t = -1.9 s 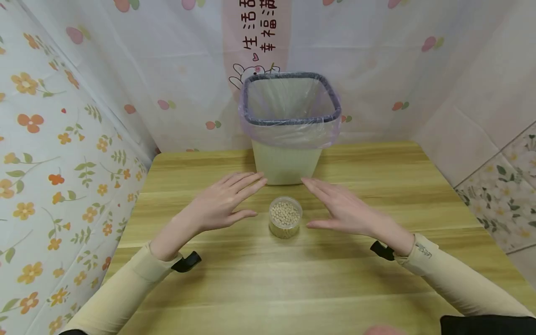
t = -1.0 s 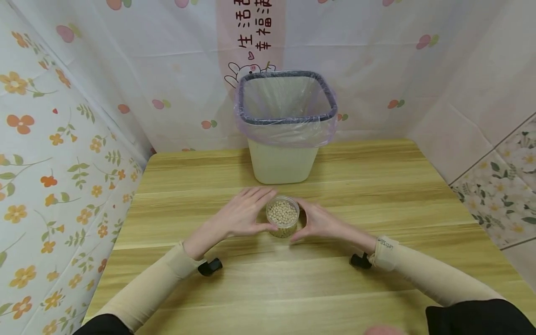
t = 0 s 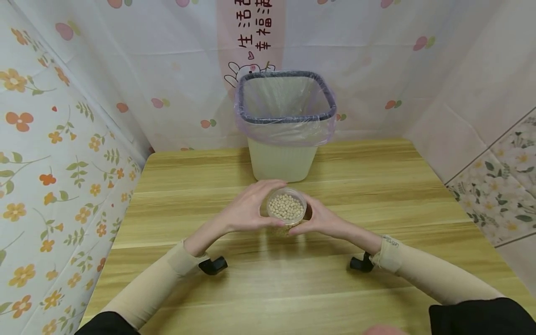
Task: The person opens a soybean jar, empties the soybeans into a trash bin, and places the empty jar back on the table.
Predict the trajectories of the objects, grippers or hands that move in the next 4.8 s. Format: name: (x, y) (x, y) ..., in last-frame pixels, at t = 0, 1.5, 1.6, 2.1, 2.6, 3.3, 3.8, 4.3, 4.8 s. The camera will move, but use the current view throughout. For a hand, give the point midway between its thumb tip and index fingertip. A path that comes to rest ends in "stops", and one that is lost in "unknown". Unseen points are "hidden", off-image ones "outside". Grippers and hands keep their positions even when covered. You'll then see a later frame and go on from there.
clear plastic jar: (286, 211) (290, 201) (292, 202) (289, 220) (288, 201) (289, 208) (288, 206) (289, 197) (298, 196)
round clear plastic lid: (286, 206) (291, 195) (292, 197) (289, 214) (287, 195) (289, 202) (287, 201) (288, 191) (258, 178)
yellow soybeans: (286, 208) (290, 198) (292, 199) (289, 217) (288, 198) (289, 206) (288, 204) (288, 195) (298, 195)
left hand: (288, 205) (294, 190) (291, 191) (295, 214) (292, 196) (285, 197) (293, 203) (292, 191) (266, 179)
right hand: (288, 212) (286, 200) (288, 203) (287, 222) (284, 201) (285, 210) (284, 209) (287, 197) (295, 198)

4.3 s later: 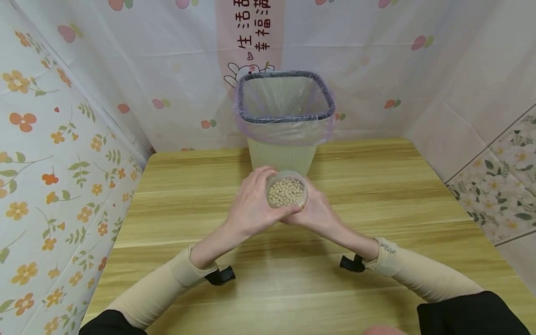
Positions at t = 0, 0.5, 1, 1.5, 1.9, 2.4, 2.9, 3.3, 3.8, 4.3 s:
clear plastic jar: (287, 195) (297, 195) (321, 189) (340, 168) (358, 150) (372, 130) (372, 114) (361, 95) (335, 72) (316, 74)
round clear plastic lid: (286, 190) (257, 177) (265, 221) (268, 236) stops
yellow soybeans: (286, 194) (297, 194) (321, 187) (340, 166) (358, 148) (372, 129) (370, 115) (360, 98) (335, 75) (317, 77)
left hand: (291, 190) (265, 178) (270, 220) (273, 237) (273, 235) (230, 123) (244, 105) (245, 110) stops
right hand: (286, 196) (295, 197) (318, 190) (332, 169) (350, 148) (364, 127) (364, 111) (355, 90) (333, 68) (315, 71)

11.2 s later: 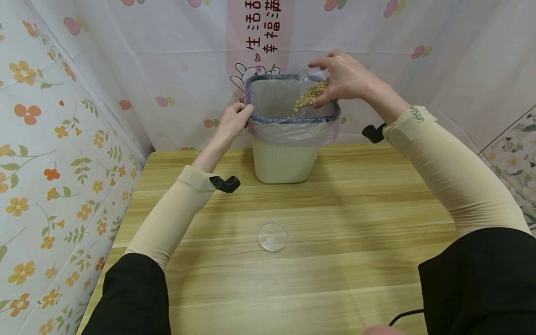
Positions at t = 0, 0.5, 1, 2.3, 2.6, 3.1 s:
clear plastic jar: (314, 87) (313, 85) (310, 85) (311, 70) (314, 64) (332, 51)
right hand: (315, 83) (312, 82) (313, 83) (314, 60) (318, 61) (335, 50)

